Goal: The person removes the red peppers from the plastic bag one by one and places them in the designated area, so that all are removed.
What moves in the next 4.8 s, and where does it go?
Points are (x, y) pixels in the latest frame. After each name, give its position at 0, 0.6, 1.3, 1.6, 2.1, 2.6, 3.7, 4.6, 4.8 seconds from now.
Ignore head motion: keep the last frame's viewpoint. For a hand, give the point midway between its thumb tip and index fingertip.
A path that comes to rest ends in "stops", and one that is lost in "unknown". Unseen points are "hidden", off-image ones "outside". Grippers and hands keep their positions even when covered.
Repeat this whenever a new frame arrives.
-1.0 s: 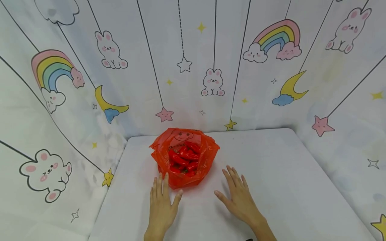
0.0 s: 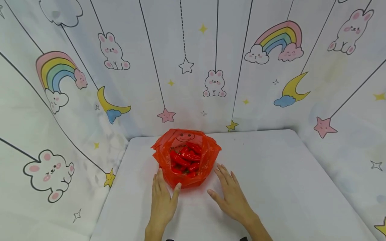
left hand: (171, 177) (169, 172) (164, 169) stops
right hand: (212, 180) (210, 178) (204, 176) (202, 174) (197, 173) (194, 170) (186, 165) (183, 164) (183, 163)

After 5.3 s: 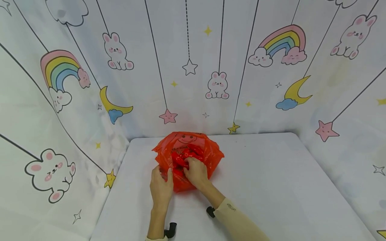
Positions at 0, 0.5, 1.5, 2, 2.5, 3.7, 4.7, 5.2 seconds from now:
red chili pepper: (181, 161) (180, 161) (181, 160) (183, 160) (185, 158) (191, 156) (195, 150) (199, 147)
right hand: (185, 165) (185, 165) (186, 165) (188, 164) (190, 163) (196, 160) (200, 157) (205, 154)

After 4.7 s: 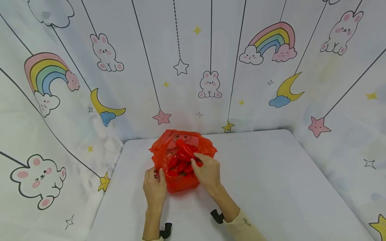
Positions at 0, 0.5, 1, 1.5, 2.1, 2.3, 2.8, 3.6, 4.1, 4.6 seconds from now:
red chili pepper: (188, 151) (192, 147) (196, 145) (205, 143) (217, 143) (222, 144) (231, 146) (244, 148) (250, 149) (257, 152)
right hand: (194, 157) (198, 154) (203, 153) (212, 151) (223, 151) (229, 151) (239, 153) (251, 155) (257, 157) (265, 159)

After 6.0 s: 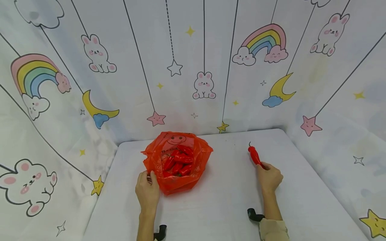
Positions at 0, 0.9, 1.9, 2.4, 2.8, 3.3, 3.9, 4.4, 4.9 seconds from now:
right hand: (264, 163) (262, 165) (267, 154) (265, 147) (252, 146) (234, 148) (210, 154) (194, 164) (188, 167)

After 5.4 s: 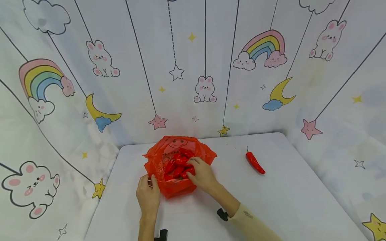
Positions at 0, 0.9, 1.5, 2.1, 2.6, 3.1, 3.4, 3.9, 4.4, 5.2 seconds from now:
red chili pepper: (184, 161) (184, 161) (184, 161) (184, 161) (183, 161) (183, 159) (182, 157) (183, 155) (185, 151) (189, 149)
right hand: (188, 169) (187, 167) (191, 163) (191, 163) (191, 163) (188, 161) (188, 161) (187, 158) (189, 155) (192, 153)

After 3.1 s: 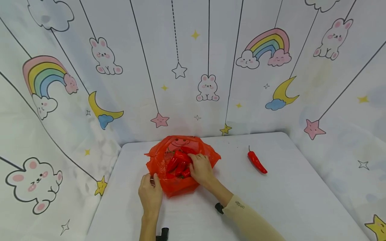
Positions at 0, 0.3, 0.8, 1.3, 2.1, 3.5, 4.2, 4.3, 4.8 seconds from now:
red chili pepper: (185, 157) (184, 156) (185, 154) (187, 150) (191, 148) (212, 139) (222, 138) (224, 138) (233, 139)
right hand: (190, 160) (189, 159) (189, 157) (191, 154) (194, 152) (215, 145) (225, 144) (227, 143) (236, 144)

